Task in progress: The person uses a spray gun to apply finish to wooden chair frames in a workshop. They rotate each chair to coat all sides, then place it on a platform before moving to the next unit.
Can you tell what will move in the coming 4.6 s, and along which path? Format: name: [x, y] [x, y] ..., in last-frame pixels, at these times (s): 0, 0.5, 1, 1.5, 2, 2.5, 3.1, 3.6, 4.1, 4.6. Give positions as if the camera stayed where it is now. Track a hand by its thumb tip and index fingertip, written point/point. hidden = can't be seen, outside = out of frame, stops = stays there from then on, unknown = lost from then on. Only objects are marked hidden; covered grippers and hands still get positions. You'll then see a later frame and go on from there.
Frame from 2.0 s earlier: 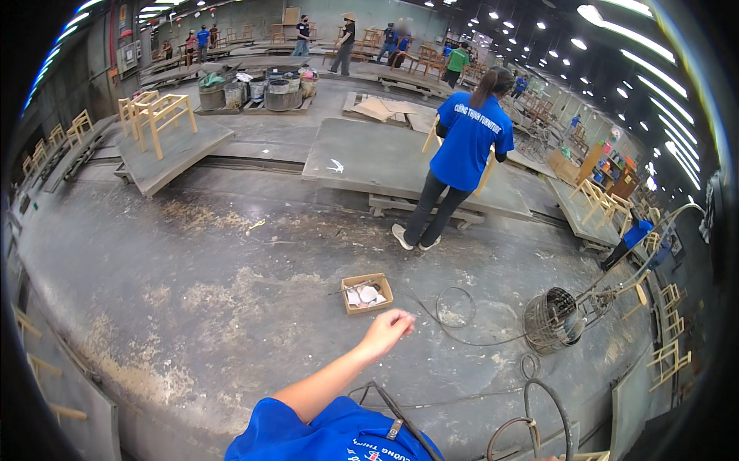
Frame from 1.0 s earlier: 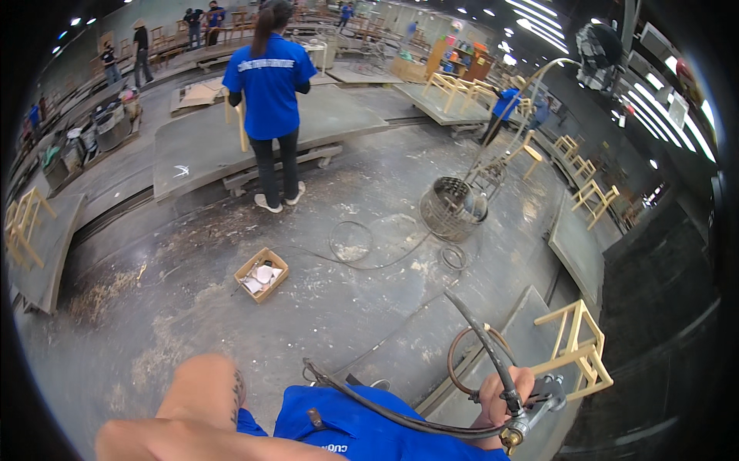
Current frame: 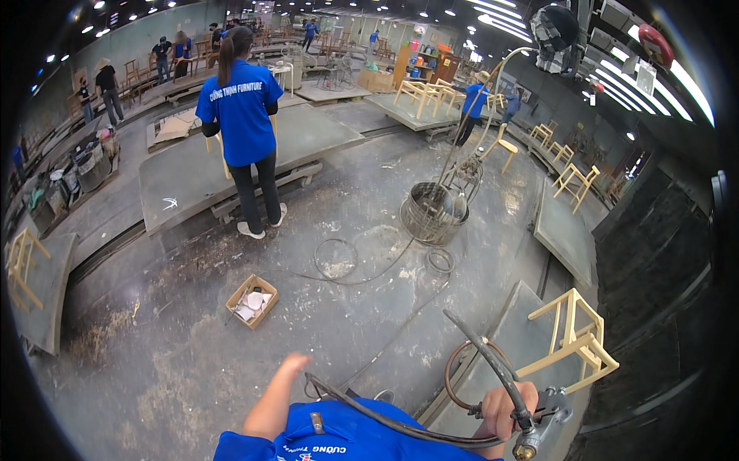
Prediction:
metal spray gun: [543, 417] [532, 412] [525, 395] [492, 372] [515, 352] [532, 337] [565, 319] [569, 330] [563, 333] [554, 341]
light wooden chair frame: [570, 342] [570, 342] [570, 342] [570, 342] [570, 342] [570, 342] [570, 342] [570, 342] [602, 318] [597, 340]
long black spray hose: [393, 424] [380, 421] [352, 407] [362, 377] [410, 390] [518, 344] [546, 292] [551, 304] [553, 307] [551, 313]
left hand: [312, 357]/[307, 357] [283, 347]/[284, 342] [259, 307]/[259, 299] [278, 291]/[278, 297] [314, 277]/[315, 281] [458, 278]/[454, 278] [557, 317]/[554, 320] [572, 325]/[562, 331] [596, 352]/[592, 354] [569, 380]/[577, 385]
right hand: [527, 426]/[521, 426] [526, 419]/[510, 418] [535, 391]/[503, 405] [507, 369]/[486, 382] [518, 355]/[501, 360] [534, 339]/[523, 337] [566, 317]/[556, 315] [569, 328]/[560, 326] [566, 327]/[559, 335] [557, 337]/[552, 339]

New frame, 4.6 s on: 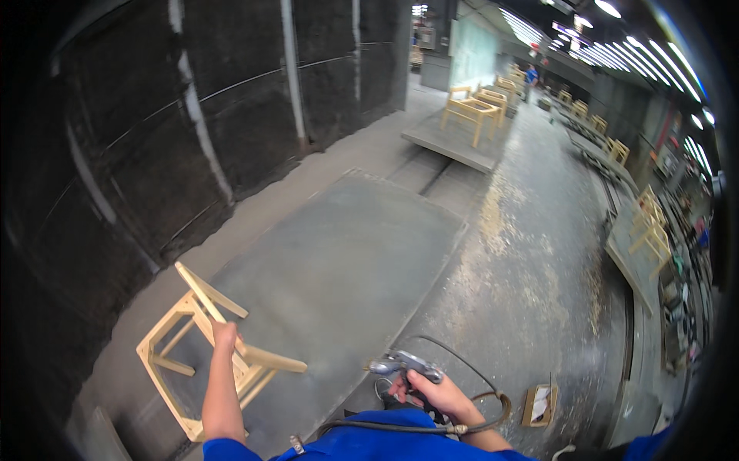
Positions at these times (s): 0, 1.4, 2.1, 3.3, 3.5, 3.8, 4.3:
metal spray gun: [406, 369] [368, 377] [374, 378] [461, 348] [465, 351] [448, 336] [421, 338]
light wooden chair frame: [208, 352] [258, 329] [251, 322] [247, 297] [248, 296] [264, 318] [235, 311]
long black spray hose: [398, 428] [392, 431] [382, 440] [394, 439] [393, 441] [385, 429] [379, 418]
left hand: [233, 328]/[214, 313] [286, 341]/[278, 357] [256, 363]/[242, 338] [194, 269]/[188, 282] [200, 272]/[195, 286] [233, 338]/[233, 350] [175, 336]/[175, 345]
right hand: [407, 373]/[393, 380] [365, 383]/[359, 400] [371, 384]/[357, 385] [471, 345]/[456, 354] [470, 348]/[458, 359] [457, 332]/[442, 345] [431, 336]/[416, 355]

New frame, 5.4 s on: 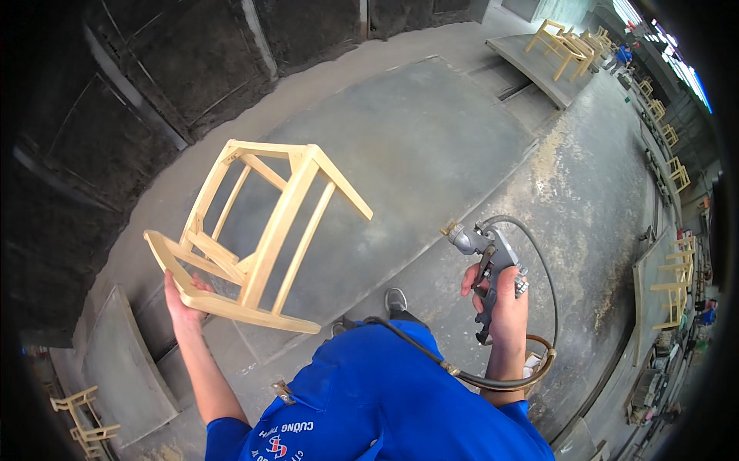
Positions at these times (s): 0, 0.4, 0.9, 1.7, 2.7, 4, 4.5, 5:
metal spray gun: [490, 254] [480, 266] [480, 287] [475, 309] [415, 392] [408, 427] [439, 383] [464, 206]
light wooden chair frame: [256, 230] [243, 221] [248, 225] [255, 221] [248, 233] [228, 246] [244, 231] [251, 218]
long black spray hose: [416, 345] [422, 349] [419, 354] [480, 405] [363, 421] [350, 452] [359, 424] [436, 288]
left hand: [168, 271]/[191, 274] [142, 244]/[155, 240] [142, 247]/[142, 245] [148, 238]/[146, 234] [143, 225]/[146, 214] [135, 224]/[152, 213] [162, 210]/[169, 215] [159, 238]/[149, 238]
right hand: [515, 264]/[477, 259] [490, 269]/[470, 269] [488, 286]/[472, 296] [501, 327]/[472, 316] [420, 420]/[418, 382] outside/[410, 409] [452, 414]/[440, 375] [470, 206]/[461, 214]

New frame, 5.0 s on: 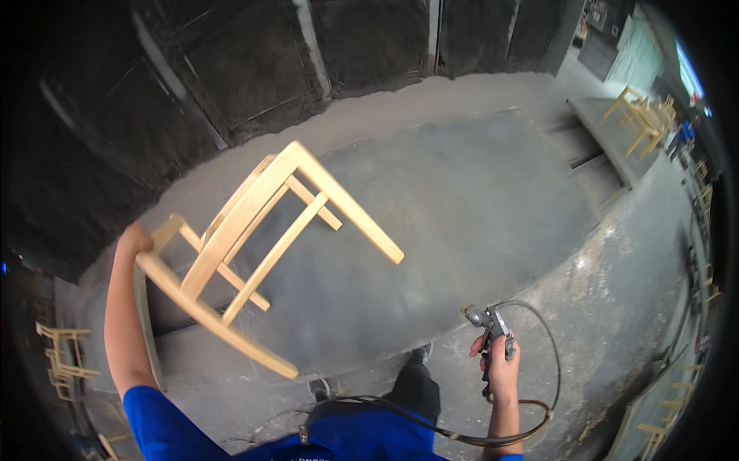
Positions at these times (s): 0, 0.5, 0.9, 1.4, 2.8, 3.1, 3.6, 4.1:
metal spray gun: [493, 326] [439, 193] [451, 251] [408, 332] [363, 374] [391, 399] [418, 411] [486, 448]
light wooden chair frame: [252, 248] [246, 253] [259, 249] [251, 240] [213, 258] [262, 275] [379, 299] [428, 296]
long black spray hose: [416, 418] [455, 267] [422, 324] [347, 386] [336, 409] [351, 427] [378, 445] outside
left hand: [147, 243]/[139, 237] [134, 267]/[121, 268] [140, 252]/[141, 257] [113, 233]/[128, 222] [106, 220]/[114, 221] [134, 269]/[142, 257] [347, 299]/[346, 296] [140, 266]/[131, 240]
right hand: [500, 331]/[486, 333] [448, 195]/[436, 202] [458, 251]/[452, 263] [411, 342]/[403, 342] [363, 379]/[360, 379] [399, 401]/[386, 409] [431, 422]/[412, 411] [497, 459]/[486, 441]

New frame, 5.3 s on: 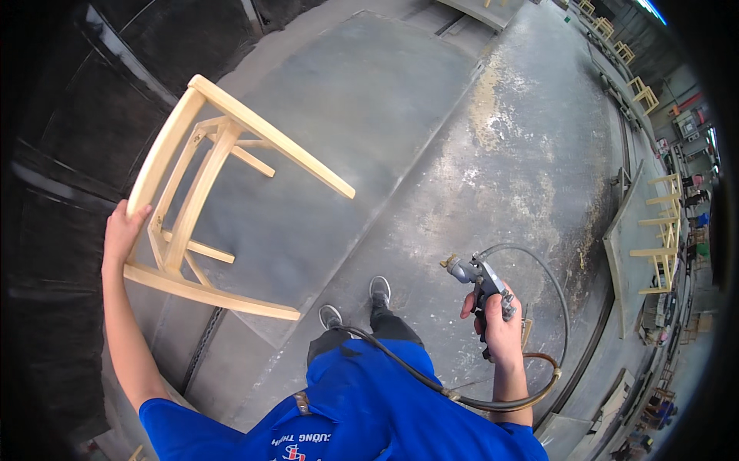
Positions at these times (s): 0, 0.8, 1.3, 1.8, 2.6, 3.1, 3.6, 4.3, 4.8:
metal spray gun: [483, 282] [428, 329] [415, 344] [412, 333] [392, 305] [396, 302] [351, 365] [317, 352] [421, 281]
light wooden chair frame: [214, 202] [208, 190] [210, 188] [207, 187] [216, 174] [232, 170] [245, 174] [243, 171] [226, 182]
long black spray hose: [404, 364] [434, 436] [416, 452] [410, 443] [421, 425] [329, 421] [288, 454] [235, 372] [264, 360]
left hand: [147, 207]/[136, 208] [122, 221]/[114, 213] [123, 208]/[120, 205] [123, 209]/[120, 202] [167, 249]/[187, 233] [172, 219]/[188, 209] [201, 224]/[225, 220] [174, 219]/[187, 229] [204, 231]/[206, 236]
right hand: [496, 292]/[475, 283] [437, 357]/[427, 323] [435, 388]/[417, 331] [429, 370]/[413, 321] [427, 354]/[389, 290] [417, 383]/[405, 299] [329, 449]/[375, 352] [280, 456]/[345, 353] [429, 367]/[426, 293]

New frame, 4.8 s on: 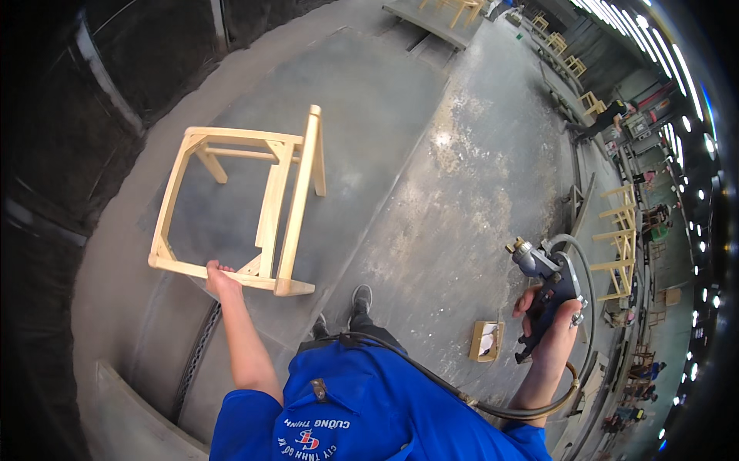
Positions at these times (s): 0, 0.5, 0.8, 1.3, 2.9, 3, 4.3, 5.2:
metal spray gun: [550, 277] [510, 289] [484, 295] [546, 291] [500, 96] [498, 98] [392, 141] [409, 131]
light wooden chair frame: [240, 205] [248, 189] [263, 189] [288, 192] [296, 133] [295, 134] [283, 130] [283, 129]
long black spray hose: [425, 371] [469, 333] [439, 347] [511, 327] [514, 115] [512, 119] [412, 170] [416, 150]
left hand: [215, 260]/[216, 266] [224, 236]/[233, 245] [239, 266]/[222, 238] [275, 235]/[253, 233] [210, 185]/[206, 208] [209, 186]/[206, 210] [197, 199]/[201, 210] [205, 204]/[207, 216]
right hand: [580, 304]/[538, 285] [539, 298]/[495, 294] [492, 292]/[477, 302] [571, 324]/[532, 279] [521, 90]/[500, 111] [514, 91]/[500, 114] [394, 146]/[388, 142] [421, 131]/[402, 134]

